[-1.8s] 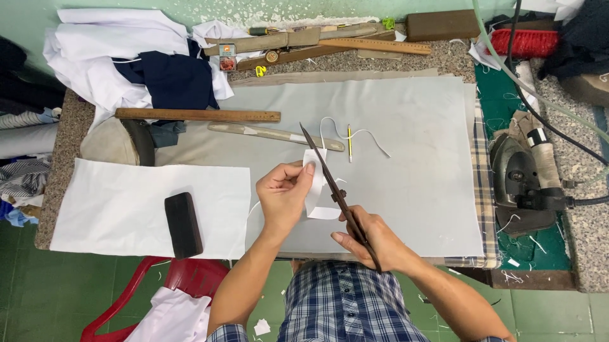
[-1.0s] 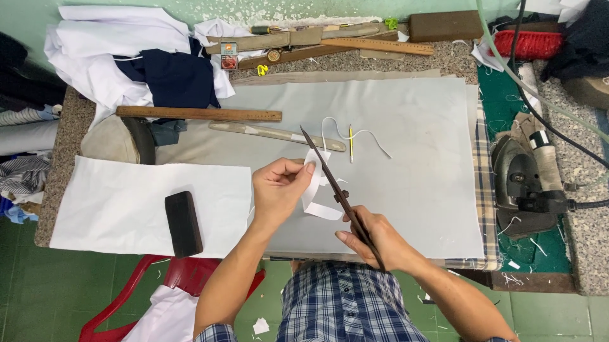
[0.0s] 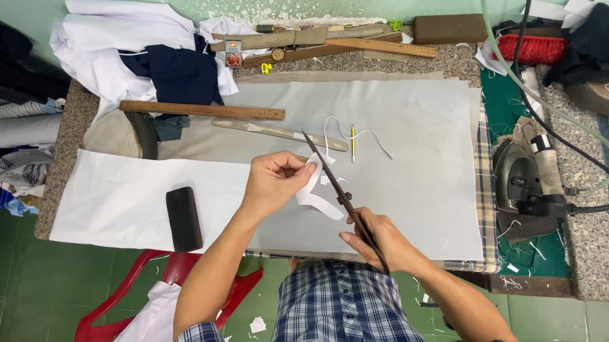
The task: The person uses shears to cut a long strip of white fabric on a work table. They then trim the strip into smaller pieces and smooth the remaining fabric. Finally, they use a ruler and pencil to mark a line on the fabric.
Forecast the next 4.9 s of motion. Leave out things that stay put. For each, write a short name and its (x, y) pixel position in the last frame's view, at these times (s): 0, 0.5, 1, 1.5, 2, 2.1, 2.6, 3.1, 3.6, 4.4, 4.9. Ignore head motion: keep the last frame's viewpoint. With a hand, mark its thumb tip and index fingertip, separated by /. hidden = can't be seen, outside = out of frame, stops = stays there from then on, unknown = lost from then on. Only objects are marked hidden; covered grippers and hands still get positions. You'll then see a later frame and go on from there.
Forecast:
large dark tailor's shears: (344, 199) (343, 199) (343, 199) (366, 188) (443, 144) (440, 139) stops
curved white fabric strip: (307, 190) (304, 191) (302, 191) (308, 187) (295, 192) (289, 197) (284, 236) (272, 226) (318, 212) (303, 182) (303, 182)
long thin white fabric offcut: (325, 126) (325, 126) (325, 126) (325, 126) (325, 126) (325, 126) (303, 128) (407, 270) hidden hidden hidden
left hand: (311, 168)/(309, 170) (307, 170)/(307, 171) (308, 170)/(306, 170) (316, 160)/(315, 163) (265, 167)/(272, 172) (259, 186)/(266, 194) (235, 217)/(246, 234) (244, 176)/(256, 174) (288, 200)/(343, 192) (291, 272)/(295, 265) (321, 226)/(325, 200)
right hand: (345, 237)/(348, 228) (346, 237)/(349, 228) (348, 236)/(351, 228) (365, 230)/(368, 219) (433, 170)/(451, 157) (438, 175)/(445, 159) (342, 139)/(343, 140) (423, 310)/(425, 300) (307, 182)/(309, 173) (327, 209)/(331, 182) (410, 204)/(407, 188)

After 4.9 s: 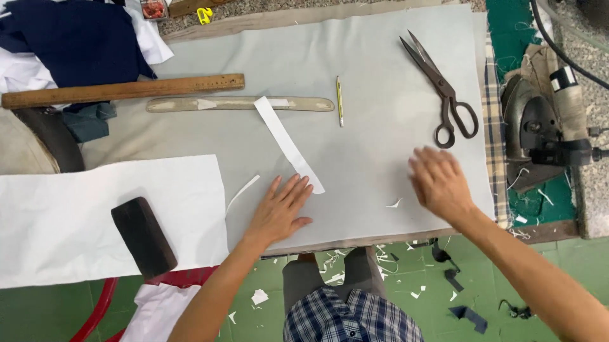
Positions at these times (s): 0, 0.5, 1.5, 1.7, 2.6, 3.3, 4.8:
large dark tailor's shears: (444, 89) (444, 88) (365, 146) (361, 137) stops
left hand: (313, 218)/(312, 186) (323, 201)/(308, 183) (302, 210)/(291, 183) (325, 216)/(309, 185) (338, 225)/(322, 192) (338, 225)/(322, 191) (346, 229)/(327, 194)
right hand: (411, 174)/(408, 158) (449, 136)/(453, 107) (383, 174)/(376, 149) (393, 159)/(381, 148) (336, 206)/(334, 190) (336, 213)/(327, 195) (400, 165)/(383, 145)

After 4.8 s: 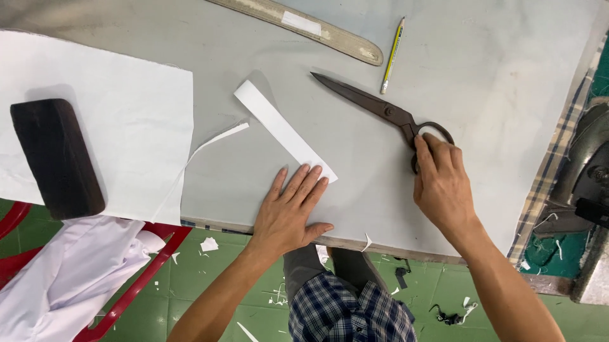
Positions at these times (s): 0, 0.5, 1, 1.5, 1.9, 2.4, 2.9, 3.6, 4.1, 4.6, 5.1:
large dark tailor's shears: (397, 116) (400, 236) (377, 247) (373, 241) (374, 241) (376, 241) (375, 238) (376, 232) (374, 226) (375, 225) (381, 213)
right hand: (426, 169)/(418, 139) (411, 287)/(403, 259) (395, 291)/(378, 282) (383, 284)/(375, 273) (383, 285)/(376, 270) (392, 285)/(381, 273) (385, 283)/(382, 270) (393, 274)/(384, 266) (389, 270)/(383, 259) (393, 267)/(387, 264) (402, 263)/(379, 251)

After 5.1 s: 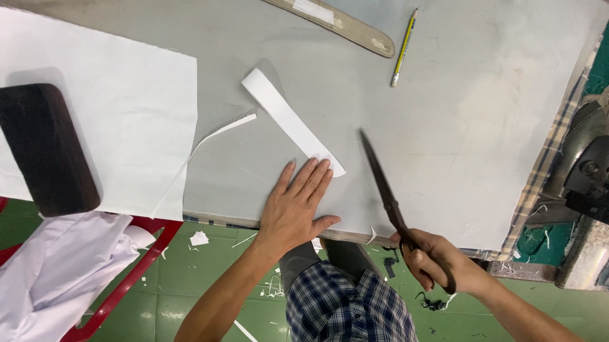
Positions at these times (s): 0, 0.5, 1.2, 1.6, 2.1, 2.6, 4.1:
large dark tailor's shears: (392, 207) (465, 193) (593, 155) outside outside (448, 220) (424, 247)
curved white fabric strip: (291, 123) (278, 138) (443, 272) (417, 307) outside outside (316, 179)
left hand: (341, 218)/(331, 169) (307, 163)/(306, 148) (448, 246)/(489, 254) outside/(492, 175) outside/(499, 329) unknown
right hand: (412, 256)/(386, 244) (423, 257)/(429, 232) (433, 247)/(487, 205) (441, 321)/(486, 269) outside/(562, 280) (395, 327)/(392, 261) outside/(387, 293)

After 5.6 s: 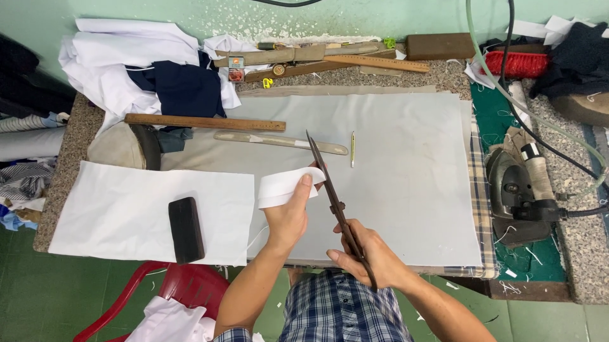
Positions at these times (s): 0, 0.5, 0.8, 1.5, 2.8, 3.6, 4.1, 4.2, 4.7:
right hand: (330, 253)/(335, 236) (331, 251)/(336, 237) (332, 251)/(336, 239) (331, 253)/(334, 237) (333, 250)/(337, 237) (336, 251)/(339, 238) (337, 250)/(341, 239) stops

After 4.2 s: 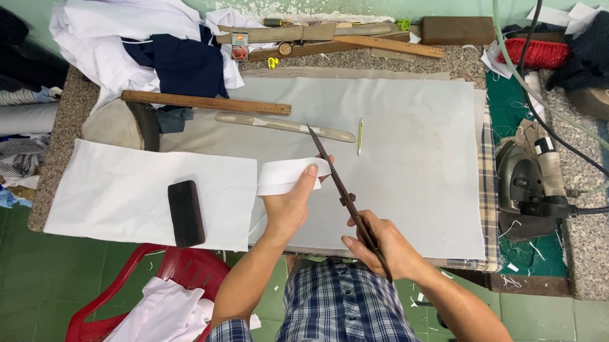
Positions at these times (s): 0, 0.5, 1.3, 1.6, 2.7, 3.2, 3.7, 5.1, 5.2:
large dark tailor's shears: (347, 199) (349, 199) (350, 198) (352, 199) (357, 200) (358, 200) (385, 146) (340, 210) (341, 210)
curved white fabric strip: (290, 175) (290, 172) (289, 170) (290, 170) (291, 170) (290, 170) (309, 181) (283, 171) (279, 173)
left hand: (315, 165)/(326, 160) (314, 165)/(321, 162) (327, 162)/(321, 158) (321, 166)/(316, 161) (318, 172)/(313, 169) (321, 174)/(314, 169) (326, 174)/(331, 157) (301, 165)/(298, 159) (302, 164)/(303, 159)
right hand: (345, 240)/(349, 230) (348, 238)/(352, 230) (356, 239)/(354, 229) (358, 240)/(355, 230) (365, 241)/(362, 232) (368, 238)/(365, 230) (365, 191)/(363, 177) (342, 256)/(337, 235) (341, 254)/(337, 236)

